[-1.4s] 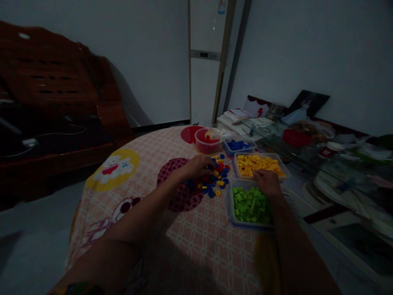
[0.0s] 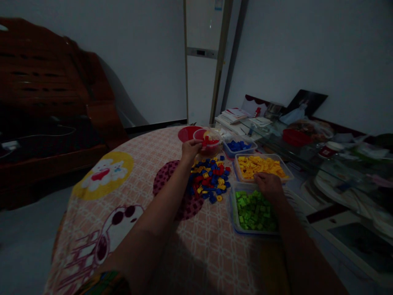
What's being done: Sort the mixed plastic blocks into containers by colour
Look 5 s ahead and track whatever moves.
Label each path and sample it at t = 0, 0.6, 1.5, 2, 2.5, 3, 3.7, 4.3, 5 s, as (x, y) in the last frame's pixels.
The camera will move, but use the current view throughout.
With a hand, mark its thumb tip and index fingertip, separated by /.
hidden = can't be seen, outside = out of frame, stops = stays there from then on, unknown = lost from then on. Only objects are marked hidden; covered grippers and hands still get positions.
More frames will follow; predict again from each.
red plastic block: hidden hidden hidden hidden (215, 155) (210, 142) hidden hidden hidden
red plastic block: hidden hidden hidden hidden hidden (221, 169) (223, 168) (208, 139) hidden
left hand: (203, 145)/(203, 143) (212, 160)/(215, 159) (210, 159)/(215, 156) (210, 162)/(217, 159) (212, 156)/(218, 154) (208, 149)/(213, 140) (218, 166)/(223, 168) (207, 147)/(211, 136) (230, 175)/(235, 174)

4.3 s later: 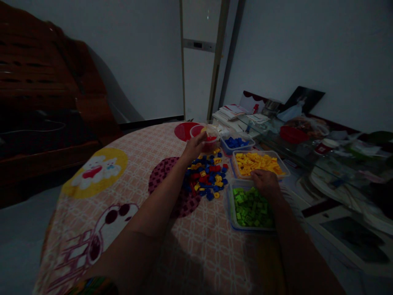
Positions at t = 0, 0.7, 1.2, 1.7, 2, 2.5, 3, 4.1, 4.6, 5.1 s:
red plastic block: (225, 166) (226, 165) (226, 164) (205, 134) (205, 135) (203, 134) hidden hidden hidden hidden
left hand: (204, 144)/(208, 133) (227, 172)/(233, 171) (222, 165)/(227, 166) (207, 143)/(208, 131) (206, 143)/(206, 132) (200, 142)/(204, 132) (203, 145)/(208, 138) (201, 158)/(207, 157) stops

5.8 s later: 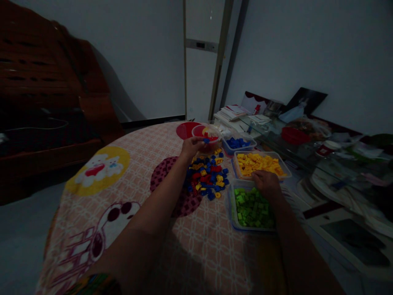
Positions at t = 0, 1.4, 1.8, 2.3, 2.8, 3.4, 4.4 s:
blue plastic block: (206, 141) (219, 136) (228, 130) hidden hidden hidden hidden
left hand: (207, 144)/(205, 141) (217, 141)/(218, 140) (226, 134)/(229, 127) (208, 147)/(212, 145) (215, 163)/(217, 162) (212, 153)/(212, 156) (193, 154)/(196, 153)

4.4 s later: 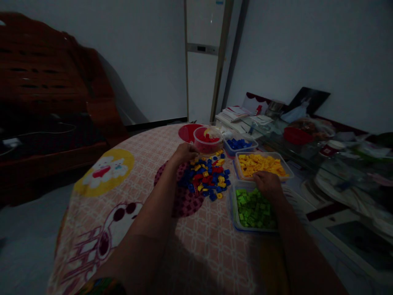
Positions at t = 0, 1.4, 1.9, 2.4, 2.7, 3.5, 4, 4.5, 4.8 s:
yellow plastic block: (196, 157) (202, 137) (241, 158) hidden hidden hidden hidden hidden hidden
yellow plastic block: hidden hidden hidden hidden hidden (202, 155) (242, 160) hidden hidden
left hand: (195, 155)/(198, 154) (203, 141)/(202, 136) (242, 164)/(244, 157) (200, 155)/(202, 154) (196, 163)/(200, 161) (203, 155)/(202, 156) (243, 166)/(244, 159) (210, 157)/(212, 155) (193, 163)/(194, 162)

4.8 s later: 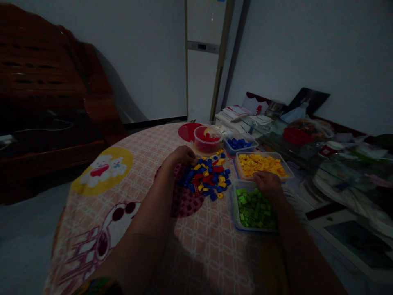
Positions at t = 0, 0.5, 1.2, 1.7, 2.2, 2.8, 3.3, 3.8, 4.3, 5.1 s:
yellow plastic block: hidden (197, 158) (234, 160) hidden hidden hidden hidden hidden hidden hidden
yellow plastic block: hidden hidden hidden hidden hidden (200, 162) (213, 160) (244, 164) hidden hidden
left hand: (194, 163)/(195, 161) (195, 159)/(197, 158) (235, 162)/(235, 160) (249, 173)/(252, 163) (206, 155)/(207, 153) (199, 165)/(201, 164) (215, 159)/(215, 157) (244, 170)/(246, 162) (220, 157)/(222, 152) (192, 167)/(198, 164)

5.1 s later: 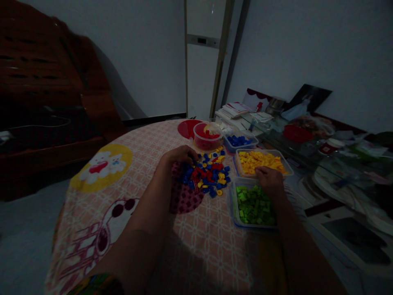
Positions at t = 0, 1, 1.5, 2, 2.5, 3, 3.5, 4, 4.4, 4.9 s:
left hand: (191, 164)/(197, 161) (186, 149)/(189, 148) (197, 157)/(200, 156) (214, 153)/(217, 151) (225, 159)/(232, 154) (201, 154)/(203, 152) (200, 154)/(203, 151) (202, 156)/(205, 151) (202, 155)/(202, 151) (230, 156)/(230, 158)
right hand: (257, 170)/(252, 172) (256, 171)/(253, 173) (256, 171)/(253, 173) (258, 169)/(254, 170) (258, 170)/(254, 170) (257, 170)/(253, 172) (257, 170)/(253, 172) (257, 170)/(253, 172) (257, 171)/(253, 173) (264, 166)/(261, 162)

